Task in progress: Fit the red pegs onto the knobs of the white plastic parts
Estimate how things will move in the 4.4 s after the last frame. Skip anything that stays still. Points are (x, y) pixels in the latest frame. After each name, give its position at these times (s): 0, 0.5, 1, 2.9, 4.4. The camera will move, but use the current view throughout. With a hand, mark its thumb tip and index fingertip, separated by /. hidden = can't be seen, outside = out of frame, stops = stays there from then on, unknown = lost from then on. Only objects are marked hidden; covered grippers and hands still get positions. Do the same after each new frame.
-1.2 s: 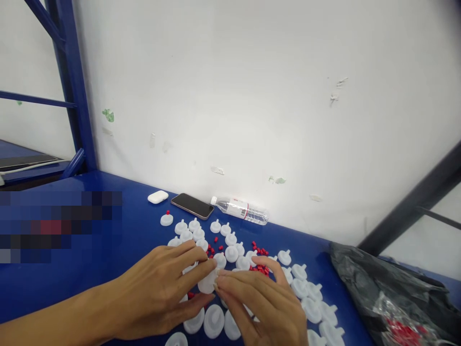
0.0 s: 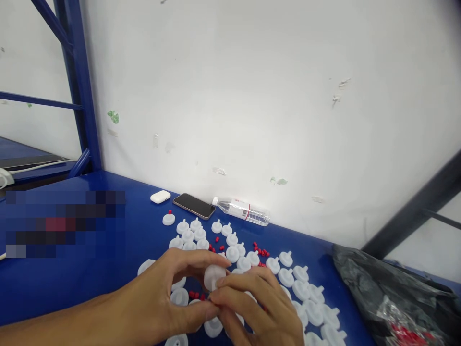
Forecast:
white plastic part with knob: (214, 278) (207, 275) (172, 220) hidden (157, 227)
white plastic part with knob: (176, 244) (176, 244) (176, 244) (191, 239) (209, 277)
left hand: (206, 307)/(218, 260) (206, 298)/(221, 267) (182, 211)/(180, 218) (188, 247)/(202, 235) (204, 309)/(210, 259)
right hand: (223, 291)/(214, 298) (220, 286)/(210, 289) (244, 266)/(236, 252) (246, 257)/(243, 258) (217, 296)/(208, 294)

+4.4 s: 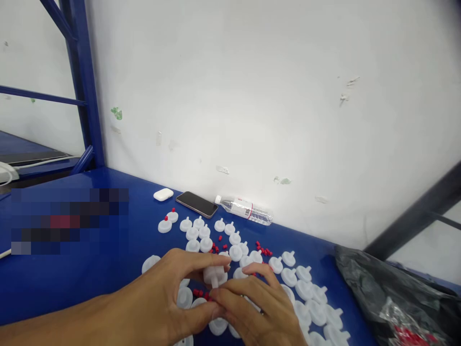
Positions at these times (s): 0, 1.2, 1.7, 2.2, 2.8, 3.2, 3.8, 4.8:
white plastic part with knob: (215, 276) (205, 250) (176, 228) (173, 230) (169, 232) stops
white plastic part with knob: (151, 264) (151, 264) (151, 264) (151, 264) (152, 266) (167, 248) (192, 231) (215, 271)
small red peg: hidden (206, 258) hidden hidden (170, 224) stops
left hand: (210, 307)/(215, 258) (214, 266)/(221, 248) (190, 217)/(186, 224) unknown
right hand: (223, 296)/(215, 293) (226, 287)/(219, 269) (239, 277)/(226, 265) (258, 260)/(245, 249) (263, 262)/(257, 267) (258, 270)/(252, 280) (265, 269)/(256, 276) (230, 283)/(226, 280)

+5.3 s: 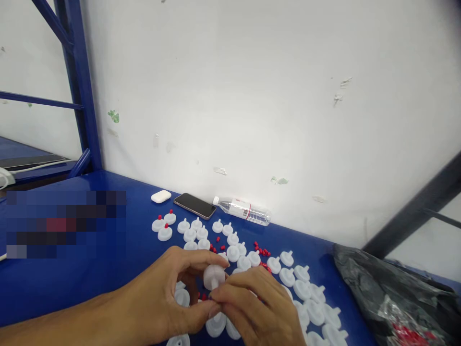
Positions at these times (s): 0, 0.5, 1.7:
white plastic part with knob: (214, 278) (209, 268) (143, 250)
small red peg: (216, 283) (207, 285) (154, 239)
left hand: (215, 309)/(224, 274) (205, 298)/(220, 274) (148, 245)/(153, 242)
right hand: (223, 295)/(215, 297) (222, 294)/(214, 288) (258, 286)/(254, 290)

